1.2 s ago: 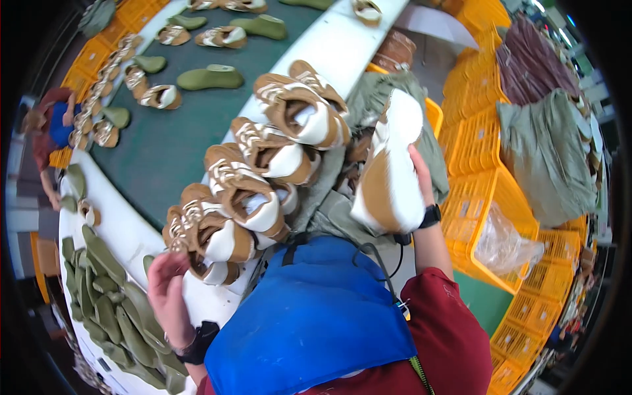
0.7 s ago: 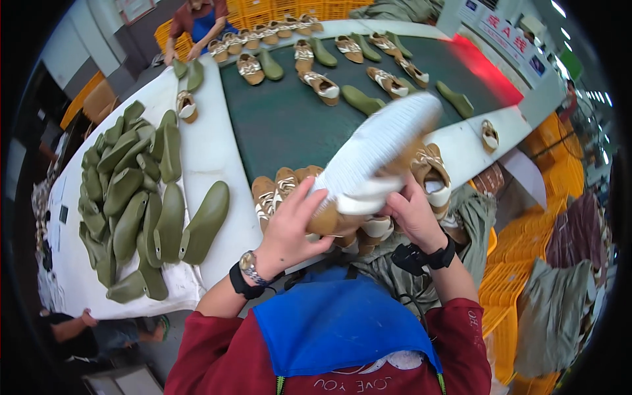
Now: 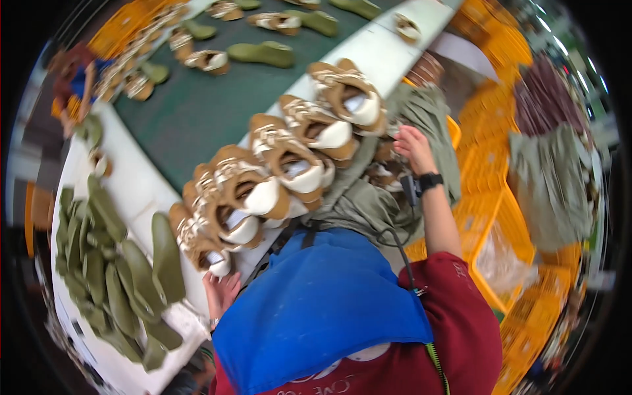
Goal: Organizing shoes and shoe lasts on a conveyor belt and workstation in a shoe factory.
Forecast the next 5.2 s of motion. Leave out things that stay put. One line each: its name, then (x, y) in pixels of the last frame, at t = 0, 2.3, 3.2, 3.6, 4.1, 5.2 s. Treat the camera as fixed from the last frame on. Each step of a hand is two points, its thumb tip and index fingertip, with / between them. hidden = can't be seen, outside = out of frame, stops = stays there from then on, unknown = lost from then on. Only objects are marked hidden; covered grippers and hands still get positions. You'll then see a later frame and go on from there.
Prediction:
brown and white sneaker: (199, 242) (118, 177) (121, 181) stops
brown and white sneaker: hidden hidden (398, 142) (406, 177) (383, 135) (219, 172)
left hand: (207, 271)/(221, 266) (133, 194)/(120, 191) (141, 236)/(136, 228) (152, 210)/(149, 198) (297, 251)/(278, 181) (184, 235)/(165, 222)
right hand: (404, 131)/(399, 129) (386, 156)/(379, 152) (411, 130)/(410, 135) (439, 167)/(434, 164) (435, 103)/(411, 93) (209, 225)/(180, 219)

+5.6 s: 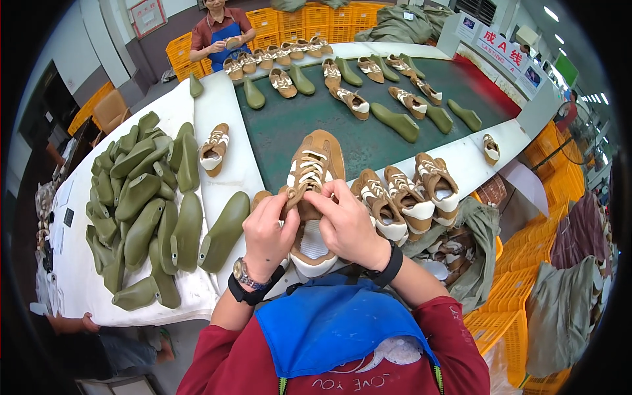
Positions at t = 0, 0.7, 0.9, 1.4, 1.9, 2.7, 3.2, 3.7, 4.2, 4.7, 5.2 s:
brown and white sneaker: (314, 197) (249, 173) (276, 136) (297, 121) (317, 118) stops
green shoe last: (224, 231) (224, 231) (224, 231) (228, 228) (257, 151) (346, 131) (354, 130) stops
brown and white sneaker: (262, 201) (262, 201) (262, 201) (262, 201) (262, 201) (262, 201) (263, 231) (245, 213) (253, 215) stops
green shoe last: (188, 231) (188, 231) (188, 231) (188, 231) (188, 231) (188, 231) (188, 231) (188, 231) (189, 227) (241, 158) (281, 145)
left hand: (287, 207)/(287, 193) (256, 192)/(244, 177) (222, 224)/(209, 206) (220, 251)/(208, 242) (248, 171)/(248, 167) (258, 267)/(240, 248) (278, 278)/(265, 264) (252, 244)/(239, 231) (188, 244)/(178, 238) (236, 171)/(229, 158) (275, 151)/(266, 143)
right hand: (329, 215)/(313, 198) (293, 223)/(286, 204) (305, 160)/(301, 149) (307, 141)/(307, 127) (257, 148)/(252, 157) (353, 143)/(359, 138) (365, 134)/(365, 124) (450, 191)/(445, 179) (450, 217)/(447, 208) (452, 238)/(450, 228) (436, 250)/(435, 244)

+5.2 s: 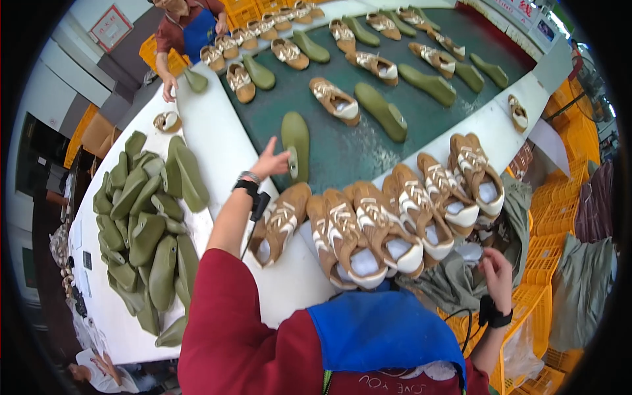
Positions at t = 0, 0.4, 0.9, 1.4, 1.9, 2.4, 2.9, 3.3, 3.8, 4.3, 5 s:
brown and white sneaker: (278, 224) (274, 249) (285, 250) (296, 279) (293, 276) (285, 271) (282, 205) (278, 128) (291, 118) stops
green shoe last: (295, 145) (299, 150) (299, 150) (299, 150) (299, 150) (299, 150) (299, 150) (299, 150) (316, 138) (346, 138) (346, 138)
green shoe last: (188, 269) (188, 269) (188, 269) (188, 269) (188, 269) (188, 269) (188, 269) (188, 269) (194, 271) (220, 275) (252, 251)
left hand: (289, 154)/(275, 141) (276, 258)/(264, 229) (270, 278)/(262, 265) (277, 304)/(267, 296) (265, 303)/(260, 290) (256, 302)/(267, 297) (239, 268)/(221, 255) (222, 282)/(213, 274) (202, 289)/(181, 281) (235, 297)/(205, 284) (257, 253)/(232, 233)
right hand: (486, 261)/(485, 252) (477, 251)/(475, 237) (311, 303)/(299, 291) (307, 295)/(289, 293) (311, 298)/(294, 303) (308, 272)/(301, 263) (281, 211)/(269, 199) (285, 145)/(280, 134) (327, 149)/(322, 130) (351, 131)/(342, 113) (499, 249)/(495, 248)

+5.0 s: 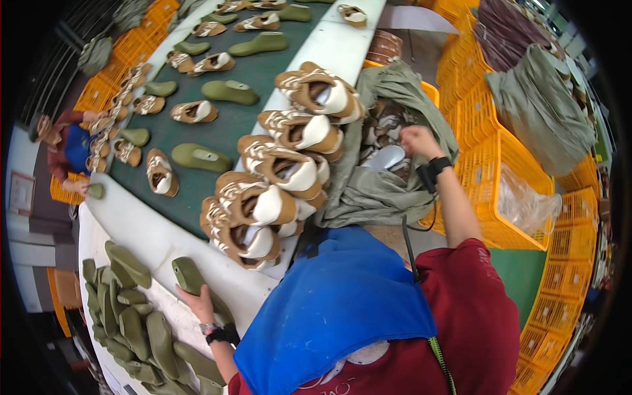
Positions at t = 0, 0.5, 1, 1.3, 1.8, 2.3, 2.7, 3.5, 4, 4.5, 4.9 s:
green shoe last: (199, 288) (204, 300) (216, 299) (210, 300) stops
brown and white sneaker: (385, 159) (383, 163) (381, 167) (405, 125) (221, 186) (222, 260) (205, 234) (224, 228) (181, 256) (183, 257) (171, 229)
left hand: (202, 288)/(175, 284) (209, 297)/(208, 283) (233, 311)/(228, 303) (195, 276)/(189, 265) (228, 220)/(202, 208) (230, 257)/(221, 258) (207, 263)/(201, 257) (205, 256)/(204, 241) (199, 297)/(192, 275) (180, 279)/(175, 265) (183, 289)/(164, 269)
right hand: (404, 134)/(400, 137) (363, 168)/(368, 162) (381, 159)/(382, 163) (424, 142)/(425, 138) (277, 219)/(263, 181) (244, 233)/(229, 234) (222, 255)/(205, 251) (218, 256)/(213, 252) (263, 172)/(254, 163) (244, 303)/(218, 291) (231, 284)/(209, 266)

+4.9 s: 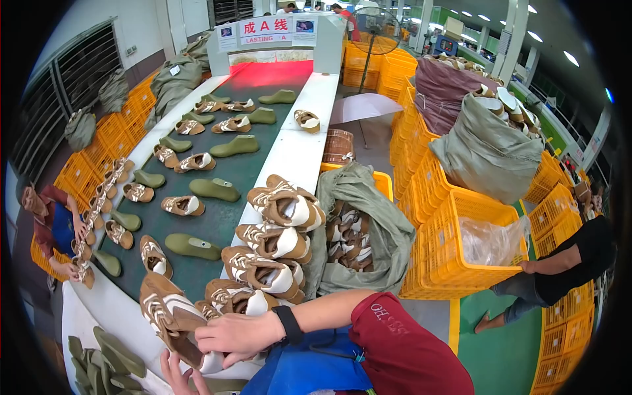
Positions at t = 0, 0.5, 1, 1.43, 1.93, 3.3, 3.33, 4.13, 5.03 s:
brown and white sneaker: (178, 322) (135, 327) (126, 308) (159, 305) (151, 350) (153, 347) (153, 347) (144, 295) (146, 289)
left hand: (192, 369)/(175, 352) (177, 374)/(160, 364) (143, 321)/(134, 317) (182, 322)/(173, 318) (189, 383)/(172, 383) (168, 339)/(154, 334) (167, 348)/(152, 344) (165, 307)/(149, 293) (169, 339)/(160, 329)
right hand: (232, 364)/(213, 351) (237, 335)/(215, 328) (385, 325)/(379, 332) (381, 321)/(377, 328) (409, 321)/(407, 329) (364, 341)/(360, 346) (363, 341)/(359, 347) (348, 348)/(342, 352) (370, 228)/(373, 201)

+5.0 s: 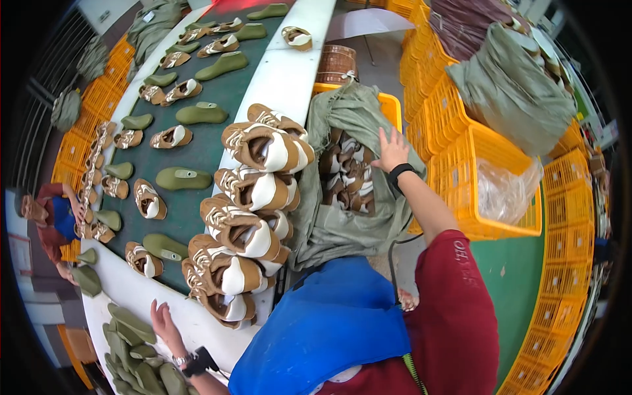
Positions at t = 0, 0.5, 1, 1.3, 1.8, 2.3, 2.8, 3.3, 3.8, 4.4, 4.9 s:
grey-green sack of shoes: (354, 176) (353, 174) (369, 176) (370, 171) (381, 171) (371, 160) (355, 157) (366, 165) (357, 182) stops
left hand: (164, 310)/(155, 301) (283, 312)/(276, 293) (348, 253)/(343, 228) (363, 200)/(364, 165) (407, 161)/(400, 162) (376, 99)/(360, 101) (376, 197)/(345, 179) (389, 195)/(381, 198) (306, 238)/(277, 237) (349, 307)/(338, 302) (297, 385)/(293, 383)
right hand: (374, 162)/(378, 130) (400, 167)/(392, 163) (431, 175)/(420, 165) (411, 214)/(400, 216) (425, 152)/(421, 133) (398, 126)/(388, 133) (382, 121)/(369, 131) (404, 125)/(401, 118) (432, 185)/(434, 181) (406, 198)/(405, 199) (389, 282)/(387, 281)

